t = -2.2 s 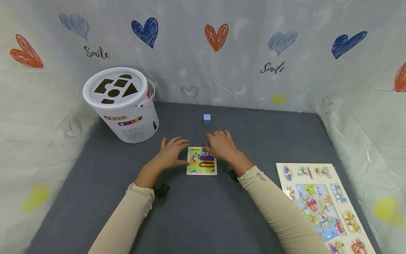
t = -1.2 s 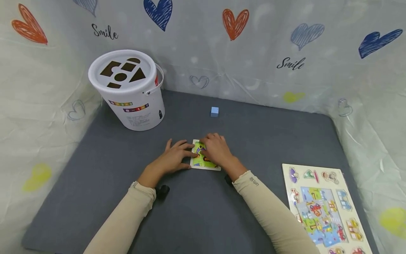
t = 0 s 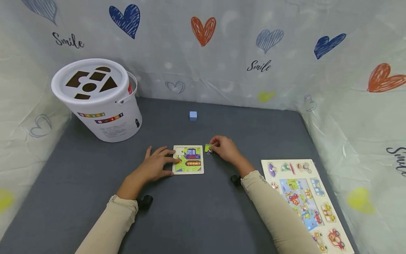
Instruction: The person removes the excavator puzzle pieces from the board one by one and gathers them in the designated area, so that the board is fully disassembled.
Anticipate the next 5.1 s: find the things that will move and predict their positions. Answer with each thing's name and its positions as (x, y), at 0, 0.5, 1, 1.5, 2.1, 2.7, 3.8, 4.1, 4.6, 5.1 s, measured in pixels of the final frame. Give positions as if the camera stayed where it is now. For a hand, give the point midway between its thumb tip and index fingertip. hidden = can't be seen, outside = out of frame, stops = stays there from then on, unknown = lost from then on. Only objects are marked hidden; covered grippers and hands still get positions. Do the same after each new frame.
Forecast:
green puzzle piece with cab front: (189, 151) (189, 151) (189, 151) (186, 151) (187, 151) (221, 150) (222, 153) stops
right hand: (208, 146) (207, 146) (182, 151) (182, 151) (183, 149) (218, 146) (190, 159) (190, 157) (191, 158) (193, 152)

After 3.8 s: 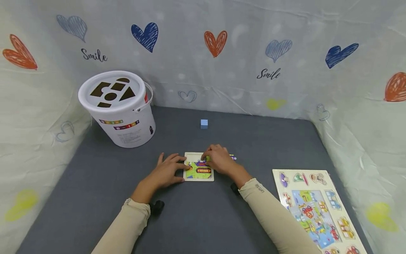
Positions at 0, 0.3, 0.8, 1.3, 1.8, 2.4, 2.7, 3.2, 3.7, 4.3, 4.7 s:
green puzzle piece with cab rear: (208, 159) (208, 159) (208, 158) (208, 156) (244, 155) (241, 159) stops
green puzzle piece with excavator bucket: (191, 166) (191, 166) (191, 166) (191, 166) (191, 166) (191, 166) (191, 166) (191, 166) (191, 165) (210, 160) (221, 167)
right hand: (201, 163) (201, 162) (202, 163) (204, 156) (241, 152) (238, 155) (236, 152) (193, 164) (194, 164) (210, 157) (221, 164)

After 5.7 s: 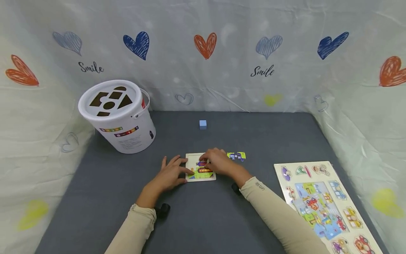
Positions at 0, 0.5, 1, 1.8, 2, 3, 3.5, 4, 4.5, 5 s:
purple and orange middle puzzle piece: (200, 167) (201, 166) (202, 165) (233, 166) (233, 167) hidden hidden (233, 167) stops
purple and orange edge puzzle piece: (209, 169) (209, 169) (209, 169) (209, 169) (209, 169) (209, 169) (209, 166) (225, 160) (242, 165) (243, 166)
right hand: (200, 163) (200, 163) (200, 160) (231, 159) (231, 160) (207, 167) (208, 166) (225, 159) (243, 164) (243, 164)

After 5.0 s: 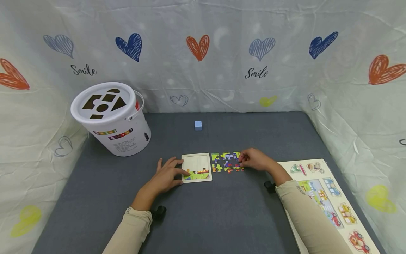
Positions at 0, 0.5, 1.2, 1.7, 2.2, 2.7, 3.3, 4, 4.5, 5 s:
green puzzle piece with blue corner: (188, 177) (188, 177) (188, 177) (188, 177) (189, 176) (206, 173) (218, 179) stops
right hand: (238, 164) (214, 164) (190, 172) (189, 172) (187, 171) (204, 167) (216, 172) (206, 170) (199, 173) (198, 173)

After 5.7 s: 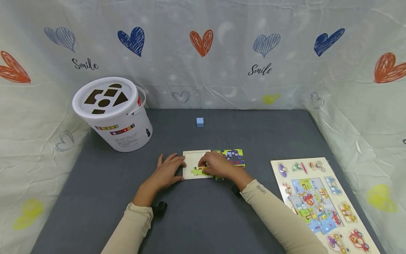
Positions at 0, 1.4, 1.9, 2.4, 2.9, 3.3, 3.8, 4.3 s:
green edge puzzle piece with track: (199, 171) (232, 174) stops
green corner puzzle piece with track: (207, 171) (207, 171) (207, 171) (207, 171) (206, 170) (206, 170) (229, 168) (243, 173)
right hand: (199, 170) (232, 171) (232, 170) (209, 168) (204, 169) (204, 167) (220, 162) (241, 167)

